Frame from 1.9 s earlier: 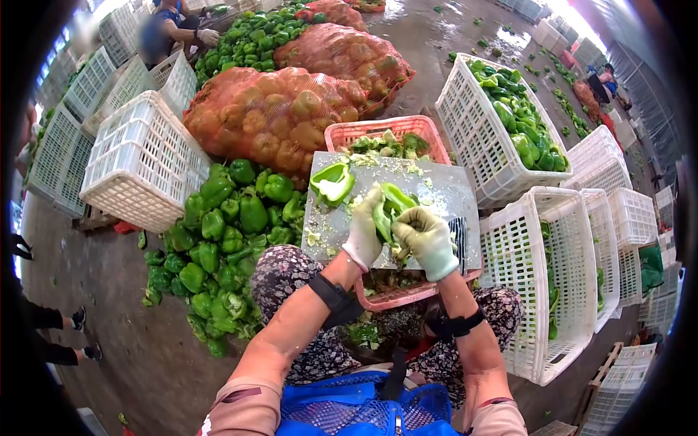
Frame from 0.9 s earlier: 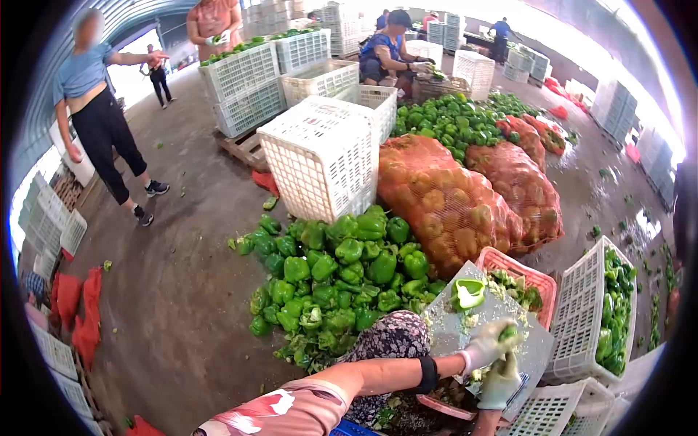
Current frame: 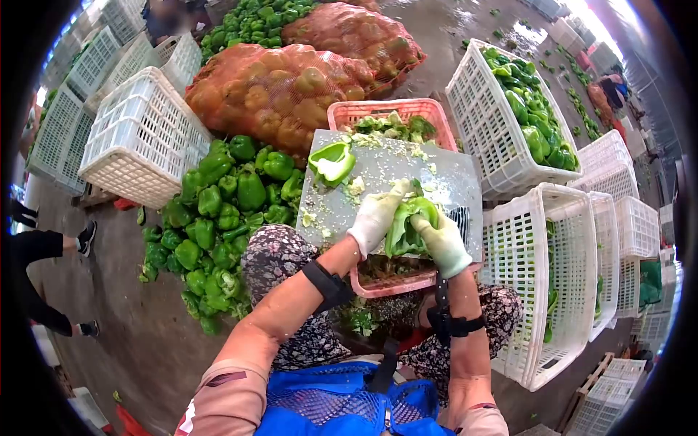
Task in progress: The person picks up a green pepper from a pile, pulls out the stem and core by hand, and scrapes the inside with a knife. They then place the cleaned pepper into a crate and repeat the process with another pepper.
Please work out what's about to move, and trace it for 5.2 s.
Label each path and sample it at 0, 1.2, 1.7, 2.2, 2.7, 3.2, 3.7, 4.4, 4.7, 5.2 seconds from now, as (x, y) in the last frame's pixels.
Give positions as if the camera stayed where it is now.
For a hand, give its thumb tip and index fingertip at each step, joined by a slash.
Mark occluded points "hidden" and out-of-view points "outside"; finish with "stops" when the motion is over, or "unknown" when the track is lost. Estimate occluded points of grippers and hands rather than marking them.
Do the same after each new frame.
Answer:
green pepper half: (411, 225) (415, 218) (447, 216) (580, 255) hidden hidden hidden hidden hidden hidden
green pepper half: (332, 162) (332, 162) (332, 162) (332, 162) (332, 162) (345, 159) (430, 212) (407, 240) (400, 239) (389, 245)
left hand: (403, 185)/(410, 204) (404, 184)/(412, 196) (397, 193)/(403, 194) (397, 204)/(405, 201) (322, 115)/(325, 109) (335, 160)/(338, 159) (413, 230)/(413, 206) (418, 246)/(411, 223) (408, 244)/(399, 222) (392, 246)/(386, 233)
right hand: (415, 217)/(413, 208) (400, 229)/(412, 211) (442, 225)/(466, 210) (575, 263)/(592, 255) (547, 247)/(558, 227) (424, 230)/(432, 214) (423, 220)/(418, 212) (407, 260)/(437, 228) (406, 264)/(434, 230) (413, 275)/(423, 241)

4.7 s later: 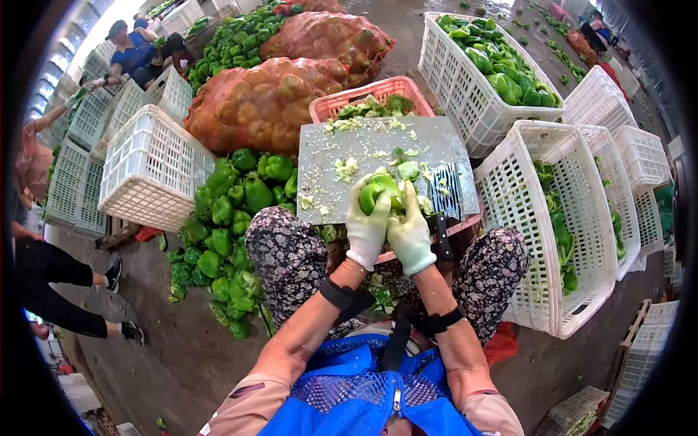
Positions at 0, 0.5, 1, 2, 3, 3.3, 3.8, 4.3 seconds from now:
green pepper half: (380, 194) (372, 202) (370, 221) (374, 227) (383, 239) (377, 235) (382, 194) (384, 219)
left hand: (385, 194)/(373, 178) (371, 200)/(367, 191) (351, 207)/(361, 198) (355, 210)/(378, 208) (364, 215)/(384, 215) (366, 221)/(381, 214) (377, 196)/(383, 180) (388, 216)/(388, 196)
right hand: (391, 216)/(413, 182) (400, 225)/(405, 194) (404, 229)/(404, 215) (384, 225)/(391, 204) (415, 195)/(413, 196) (401, 221)/(404, 219) (430, 192)/(418, 190) (416, 193)/(392, 187)

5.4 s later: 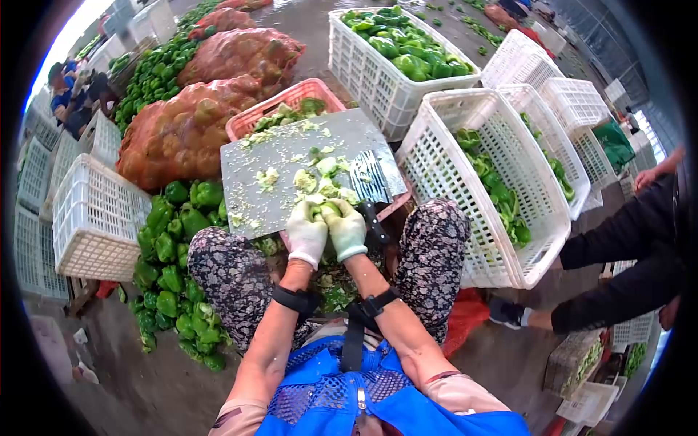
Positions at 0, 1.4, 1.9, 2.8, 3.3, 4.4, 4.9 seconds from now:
green pepper half: (324, 210) (317, 205) (334, 218) (377, 214) (416, 186) hidden hidden
torn green pepper piece: hidden (397, 192) (489, 186) hidden hidden hidden hidden
left hand: (316, 213)/(316, 206) (320, 204)/(319, 191) (335, 207)/(336, 194) (371, 192)/(382, 194) (379, 148)/(399, 150) (192, 314)/(190, 320) (176, 300)/(155, 298)
right hand: (325, 209)/(327, 203) (403, 175)/(403, 155) (501, 170)/(500, 171) (372, 210)/(386, 202) (430, 202)/(425, 198) (426, 136)/(422, 138) (357, 166)/(355, 166)

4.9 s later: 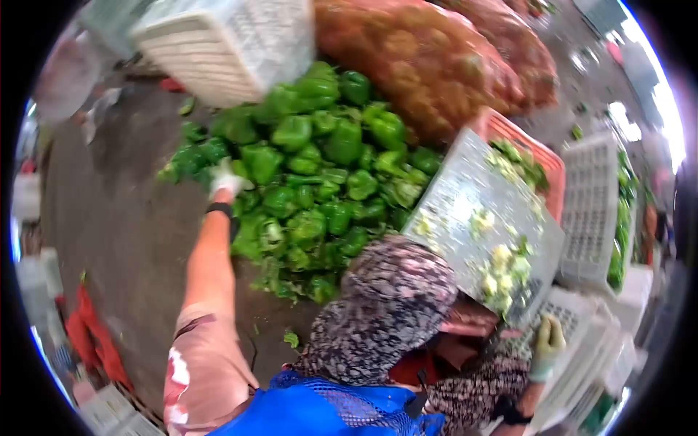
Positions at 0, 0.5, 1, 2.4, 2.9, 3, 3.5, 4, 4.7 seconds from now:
whole green pepper: hidden (270, 142) (555, 266) (513, 279) (515, 276) (525, 284) (537, 322) (520, 330) (515, 350)
striped cleaver knife: (520, 301) (522, 302) (532, 297) (541, 292) (527, 293) (534, 303) (561, 333) (544, 344) (534, 357)
left hand: (249, 187)/(225, 158) (270, 159)/(262, 123) (533, 284)/(565, 239) (503, 289)/(517, 258) (512, 297)/(519, 253) (523, 303)/(532, 260) (525, 328)/(554, 297) (512, 329)/(539, 307) (513, 356)/(535, 330)
right hand: (546, 322)/(544, 317) (513, 324)/(523, 319) (512, 327)/(529, 315) (526, 333)/(533, 328) (515, 329)/(515, 320) (519, 339)/(519, 337) (539, 379)/(538, 378) (524, 390)/(526, 386) (518, 402)/(521, 400)

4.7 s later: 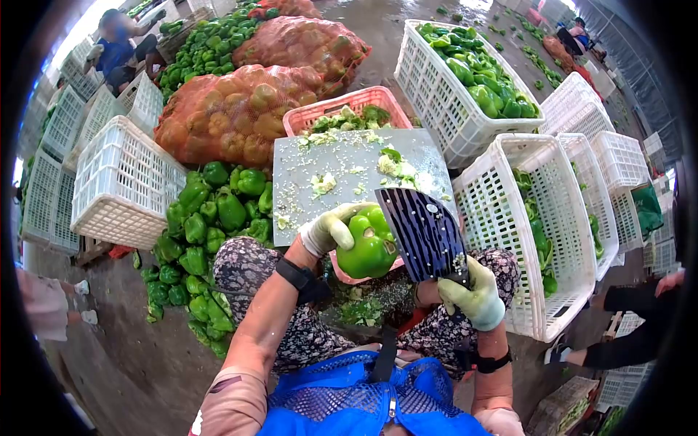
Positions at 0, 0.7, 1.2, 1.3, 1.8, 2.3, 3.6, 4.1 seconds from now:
whole green pepper: (365, 242) (365, 249) (363, 246) (363, 247) (368, 243) (368, 242) (372, 224) (370, 211)
striped cleaver knife: (422, 233) (409, 234) (405, 237) (403, 238) (409, 223) (407, 221) (420, 199) (442, 191)
left hand: (346, 246)/(388, 214) (345, 249)/(386, 218) (350, 245)/(386, 218) (349, 246)/(386, 219) (349, 247)/(386, 217) (356, 247)/(387, 216) (361, 236)/(381, 197) (364, 233)/(366, 176)
right hand: (441, 283)/(444, 278) (436, 279)/(436, 272) (419, 284)/(427, 270) (420, 283)/(427, 270) (418, 282)/(430, 268) (415, 280)/(428, 268) (412, 249)/(422, 245) (429, 247)/(434, 246)

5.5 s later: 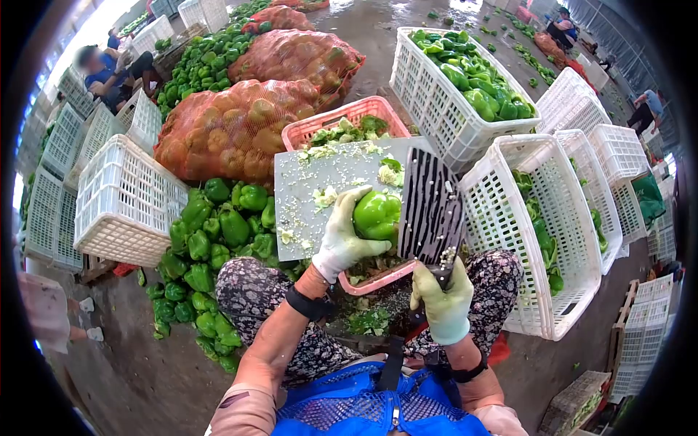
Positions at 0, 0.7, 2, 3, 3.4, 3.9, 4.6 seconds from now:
whole green pepper: (377, 217) (378, 215) (356, 199) (357, 205) (361, 205) (360, 201) (374, 192)
striped cleaver knife: (431, 209) (427, 212) (442, 195) (380, 209) (373, 210) (372, 207) (391, 194)
left hand: (384, 244)/(368, 191) (386, 241)/(370, 189) (374, 218)/(338, 182) (367, 225)/(349, 191) (359, 226)/(345, 192) (365, 211)/(346, 185) (379, 199)/(364, 174)
right hand: (419, 268)/(425, 267) (418, 267)/(422, 264) (426, 234)/(432, 229) (386, 243)/(395, 234) (373, 237)/(388, 234) (373, 236)/(384, 229) (394, 223)/(398, 224)

